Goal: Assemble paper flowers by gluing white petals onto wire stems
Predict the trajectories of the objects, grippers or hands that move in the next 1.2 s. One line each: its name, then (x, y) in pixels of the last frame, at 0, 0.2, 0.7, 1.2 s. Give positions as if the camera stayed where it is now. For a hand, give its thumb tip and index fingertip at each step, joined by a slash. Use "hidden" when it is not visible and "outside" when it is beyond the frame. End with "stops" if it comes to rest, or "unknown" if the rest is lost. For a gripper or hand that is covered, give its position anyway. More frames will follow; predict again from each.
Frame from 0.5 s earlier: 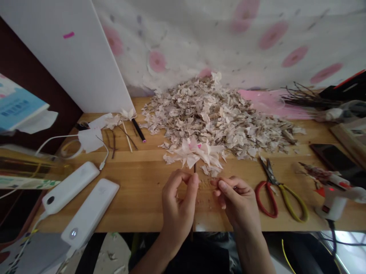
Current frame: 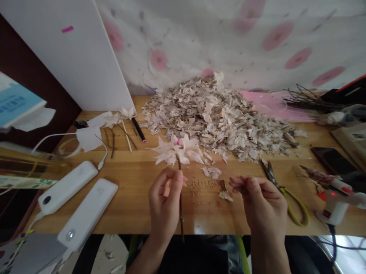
white paper flower with pink center on a brown stem: (178, 152) (188, 157) (203, 172) (195, 166)
left hand: (178, 172)/(183, 184) (187, 177)/(190, 193) (202, 196)/(202, 218) (182, 180)/(190, 179)
right hand: (245, 177)/(240, 181) (220, 180)/(215, 178) (207, 191)/(205, 204) (235, 191)/(228, 193)

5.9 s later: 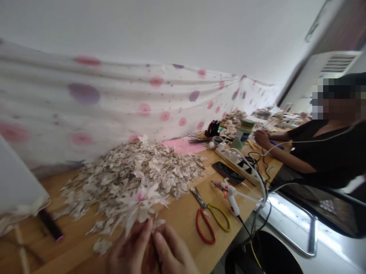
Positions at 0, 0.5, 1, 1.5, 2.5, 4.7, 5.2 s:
white paper flower with pink center on a brown stem: (142, 207) (150, 199) (145, 207) (143, 212) (134, 219) (117, 237) (120, 229)
right hand: (156, 235)/(152, 242) (154, 228)/(155, 241) (151, 237)/(149, 252) (152, 241)/(150, 259) (141, 250)/(141, 269) (126, 272)/outside (124, 271)/outside

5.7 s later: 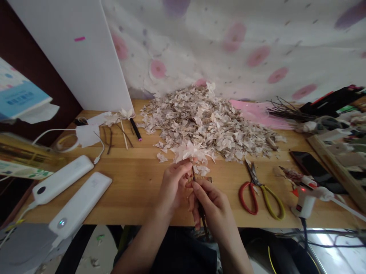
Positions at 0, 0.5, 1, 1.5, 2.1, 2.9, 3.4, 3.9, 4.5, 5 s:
white paper flower with pink center on a brown stem: (190, 155) (187, 156) (193, 155) (191, 153) (195, 151) (195, 155) (210, 152) (219, 157) (261, 167) (290, 180)
right hand: (191, 181)/(189, 192) (189, 184)/(185, 194) (192, 182)/(186, 184) (195, 181)/(193, 180) (199, 177)/(197, 177) (201, 186)/(199, 183) (216, 181)/(208, 179) (206, 201)/(199, 187) (232, 201)/(216, 197) (256, 209)/(237, 206)

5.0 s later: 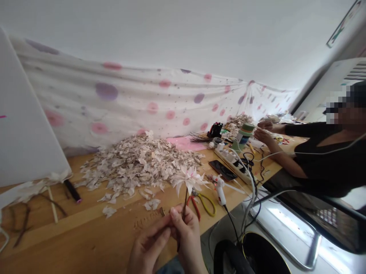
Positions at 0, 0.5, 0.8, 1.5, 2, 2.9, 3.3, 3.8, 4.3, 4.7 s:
white paper flower with pink center on a brown stem: (188, 180) (194, 181) (190, 180) (187, 177) (191, 168) (162, 180) (163, 182) (164, 182) (163, 193) (173, 179)
left hand: (170, 229)/(170, 215) (176, 230)/(177, 219) (173, 228)/(176, 216) (173, 231)/(173, 218) (129, 215)/(133, 227) (138, 218)/(146, 214) (139, 223)/(148, 219) (140, 223)/(147, 219) (140, 223)/(147, 217) (134, 224)/(142, 222)
right hand: (173, 208)/(172, 216) (179, 208)/(178, 216) (176, 207)/(175, 216) (176, 206)/(178, 217) (184, 193)/(191, 209) (145, 212)/(145, 211) (150, 213)/(148, 215) (150, 214)/(149, 215) (152, 218)/(159, 228) (156, 204)/(161, 212)

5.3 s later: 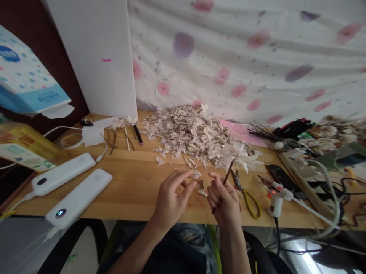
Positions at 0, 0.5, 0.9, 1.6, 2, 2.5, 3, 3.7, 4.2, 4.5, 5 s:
white paper flower with pink center on a brown stem: (236, 156) (232, 158) (229, 158) (205, 157) (198, 157) (199, 154) (201, 154) (196, 156) (190, 157) (191, 156) (196, 155)
left hand: (193, 181)/(196, 180) (207, 188)/(208, 187) (176, 165)/(181, 177) (208, 165)/(207, 176) (203, 163)/(207, 168) (205, 161)/(207, 163) (204, 158)/(208, 166) (205, 160)/(207, 167) (197, 161)/(200, 164) (200, 164)/(200, 168) (198, 165)/(196, 166)
right hand: (216, 178)/(211, 176) (224, 179)/(218, 191) (224, 177)/(211, 172) (205, 180)/(201, 192) (200, 179)/(195, 192) (199, 175)/(194, 186) (198, 175)/(193, 182) (196, 174)/(193, 184) (190, 176)/(188, 185) (191, 175)/(187, 182) (195, 176)/(195, 184)

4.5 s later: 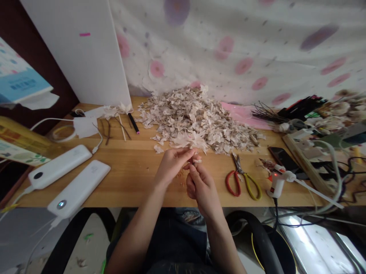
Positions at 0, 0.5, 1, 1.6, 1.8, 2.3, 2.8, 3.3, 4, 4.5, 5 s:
white paper flower with pink center on a brown stem: (189, 142) (194, 141) (196, 141) (205, 140) (202, 140) (194, 142) (192, 142) (192, 141) (193, 143) (198, 140) (205, 138)
left hand: (198, 150)/(200, 154) (197, 152)/(195, 152) (190, 152)/(187, 163) (174, 152)/(176, 155) (177, 151)/(180, 162) (197, 147)/(200, 149) (196, 145)/(197, 149) (199, 149)/(199, 153) (197, 157)/(198, 162) (185, 167)/(184, 184) (153, 156)/(153, 154)
right hand: (190, 162)/(186, 169) (194, 163)/(194, 170) (198, 162)/(190, 166) (201, 161)/(195, 161) (198, 162)/(192, 162) (193, 164)/(188, 167) (192, 165)/(188, 167) (192, 165)/(188, 167) (192, 164)/(189, 165) (200, 161)/(193, 162) (205, 161)/(198, 161)

